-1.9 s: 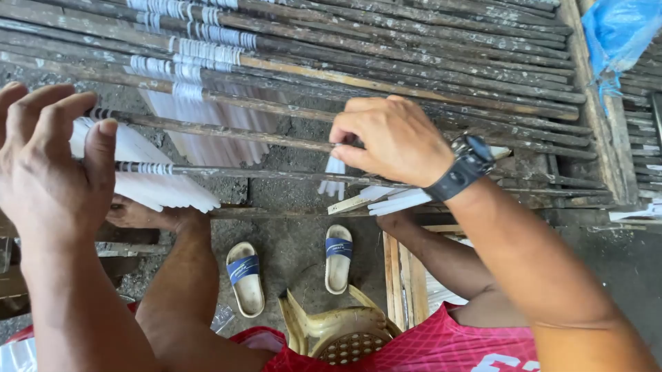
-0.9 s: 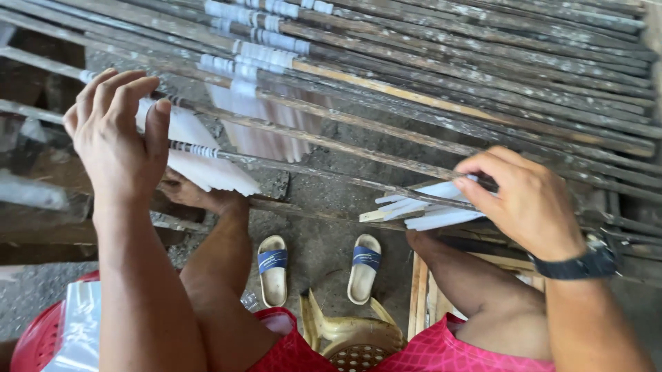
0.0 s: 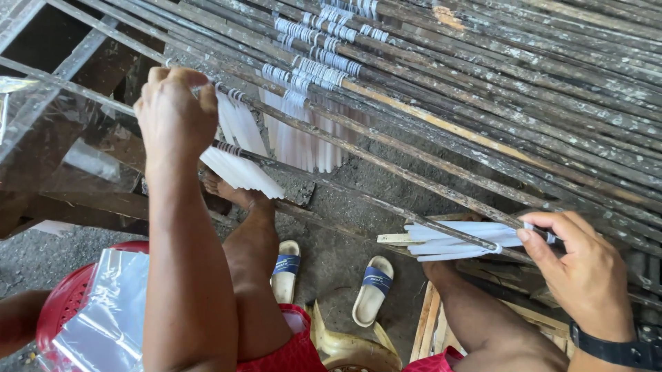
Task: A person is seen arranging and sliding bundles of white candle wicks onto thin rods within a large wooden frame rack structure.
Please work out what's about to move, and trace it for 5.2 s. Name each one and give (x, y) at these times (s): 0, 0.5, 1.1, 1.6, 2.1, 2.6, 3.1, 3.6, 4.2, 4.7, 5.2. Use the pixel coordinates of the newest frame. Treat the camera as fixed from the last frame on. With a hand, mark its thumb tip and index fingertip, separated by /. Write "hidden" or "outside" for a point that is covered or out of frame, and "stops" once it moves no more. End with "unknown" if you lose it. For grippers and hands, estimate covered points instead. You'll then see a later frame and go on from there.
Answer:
thin dark wooden rod: (316, 181) (316, 181) (316, 181) (316, 181) (316, 181) (316, 181) (316, 181) (316, 181) (392, 198) (392, 202) (367, 201)
thin brown wooden rod: (331, 139) (334, 135) (338, 142) (338, 143) (382, 168) (378, 163) (377, 162) (382, 158) (392, 156) (380, 152) (380, 152)
small bundle of white candles: (471, 231) (483, 231) (487, 231) (485, 233) (498, 235) (483, 229) (488, 229) (484, 223) (484, 216) (481, 221) (481, 221)
large bundle of white candles: (236, 119) (289, 144) (290, 136) stops
left hand: (208, 89)/(202, 78) (234, 91)/(234, 84) (188, 78)/(165, 53) (226, 99)/(232, 91) unknown
right hand: (526, 233)/(527, 221) (533, 232)/(537, 216) (560, 245)/(561, 234) (562, 246)/(564, 238) (567, 242)/(570, 238) (566, 240)/(556, 222) (557, 233)/(544, 216) (547, 227)/(531, 204) (572, 223)/(571, 222) (556, 268)/(552, 253) (531, 297)/(538, 288)

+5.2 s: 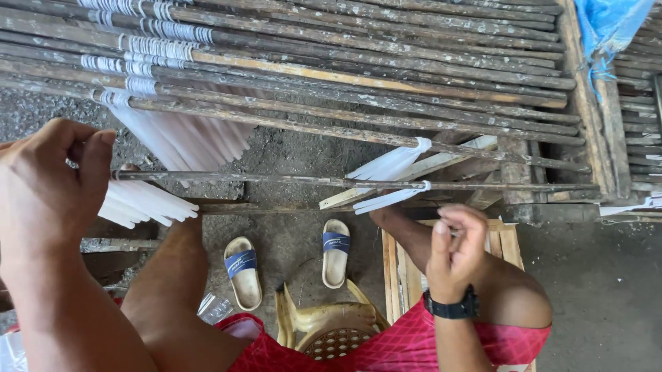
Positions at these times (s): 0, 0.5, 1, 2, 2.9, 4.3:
thin dark wooden rod: (279, 180) (275, 175) (269, 173) (262, 168) (268, 170) (246, 164)
large bundle of white candles: (145, 202) (147, 192) (126, 188) (131, 181) (131, 186) (123, 177)
left hand: (105, 134)/(95, 149) (82, 126)/(77, 138) (5, 114)/(22, 141) (16, 115)/(26, 138) (23, 116)/(39, 142) (27, 120)/(38, 137)
right hand: (443, 223)/(449, 212) (411, 197)/(409, 182) (410, 161)/(420, 143) (354, 206)/(357, 203) (313, 239)/(309, 238) (255, 185)/(252, 181)

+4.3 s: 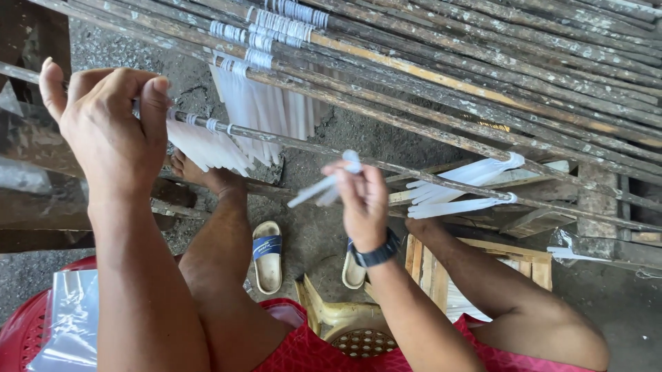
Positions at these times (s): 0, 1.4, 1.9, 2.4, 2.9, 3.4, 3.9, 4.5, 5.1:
thin dark wooden rod: (326, 152) (346, 160) (344, 160) (342, 155) (342, 155) (343, 155) stops
left hand: (161, 76)/(158, 94) (151, 74)/(157, 88) (157, 67)/(161, 87) (164, 73)/(168, 93) (159, 67)/(167, 84) (155, 71)/(169, 83) (162, 68)/(175, 87) (162, 68)/(171, 83) (156, 73)/(166, 90)
right hand: (343, 174)/(339, 170) (370, 219)/(365, 204) (308, 246)/(305, 243) (255, 151)/(259, 147) (379, 195)/(370, 184) (395, 179)/(389, 162) (394, 178)/(398, 166) (341, 209)/(359, 176) (378, 193)/(425, 161)

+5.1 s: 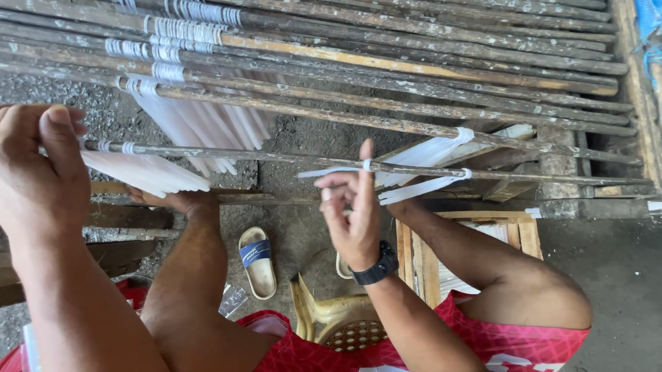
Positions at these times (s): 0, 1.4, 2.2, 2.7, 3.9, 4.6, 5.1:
thin dark wooden rod: (295, 158) (267, 153) (257, 157) (265, 154) (281, 155) (279, 154) (286, 156)
right hand: (329, 190)/(369, 150) (161, 162)/(165, 153) (152, 167)/(163, 155) (320, 176)/(323, 166) (308, 258)/(305, 256) (330, 167)/(339, 152) (361, 174)/(369, 153)

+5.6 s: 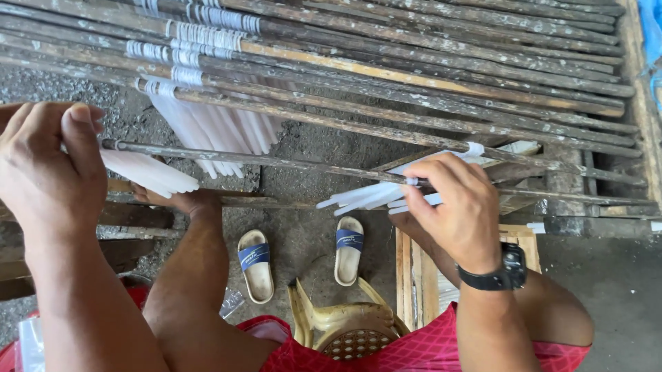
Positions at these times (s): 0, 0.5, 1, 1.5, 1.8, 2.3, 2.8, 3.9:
thin dark wooden rod: (295, 164) (281, 165) (275, 162) (319, 148) (326, 137) (335, 133) (343, 137) (341, 146)
large bundle of white candles: (150, 173) (135, 166) (169, 183) (182, 164) (192, 158) (194, 156) (177, 146) (177, 146)
small bundle of white candles: (414, 203) (425, 202) (415, 195) (429, 188) (422, 183) (433, 181) (439, 187) (439, 187)
left hand: (72, 102)/(100, 118) outside (164, 171)/(122, 192) (158, 120)/(147, 109) (180, 103)/(152, 101) (183, 115)/(147, 139) (175, 242)/(179, 256) unknown
right hand: (407, 182)/(410, 174) (466, 188)/(468, 182) (464, 188)/(463, 183) (491, 178)/(500, 161) (503, 172)/(521, 148) (514, 174)/(520, 150) (524, 172)/(519, 166) (512, 177)/(529, 147)

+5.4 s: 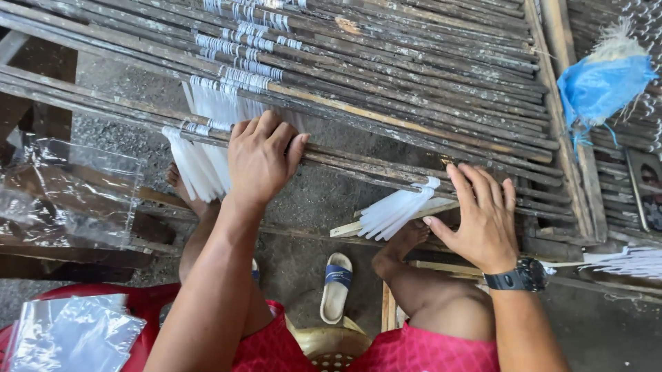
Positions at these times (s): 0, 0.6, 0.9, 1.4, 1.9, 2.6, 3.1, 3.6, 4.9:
thin dark wooden rod: (300, 163) (312, 167) (318, 166) (322, 167) (322, 164) (319, 162) (318, 161) (319, 132) (365, 145)
thin brown wooden rod: (308, 155) (315, 158) (321, 158) (326, 158) (327, 156) (324, 154) (323, 154) (321, 124) (368, 136)
thin brown wooden rod: (316, 149) (319, 149) (326, 150) (332, 152) (332, 150) (329, 148) (329, 150) (324, 118) (371, 128)
bunch of tan and dark rods with hanging candles: (321, 106) (321, 106) (321, 106) (321, 106) (328, 107) (332, 80) (346, 73) (370, 62) (375, 182)
large bundle of white candles: (191, 165) (243, 152) (243, 152) (243, 152) (243, 152) (243, 152) (243, 152) hidden hidden
small bundle of white candles: (393, 213) (392, 214) (392, 214) (392, 214) (392, 214) (392, 214) (396, 211) (398, 185) (412, 185)
left hand: (307, 135)/(289, 143) (228, 99)/(227, 94) (223, 102)/(218, 75) (220, 109)/(212, 65) (226, 109)/(224, 68) (200, 48)/(199, 40) (182, 179)/(184, 188) (62, 60)/(36, 31) (185, 169)/(185, 147)
right hand: (430, 218)/(451, 166) (430, 193)/(438, 170) (432, 199)/(440, 172) (434, 200)/(442, 172) (432, 196)/(442, 169) (432, 194)/(440, 165) (431, 192)/(438, 163) (430, 163)/(441, 135) (519, 193)/(494, 184)

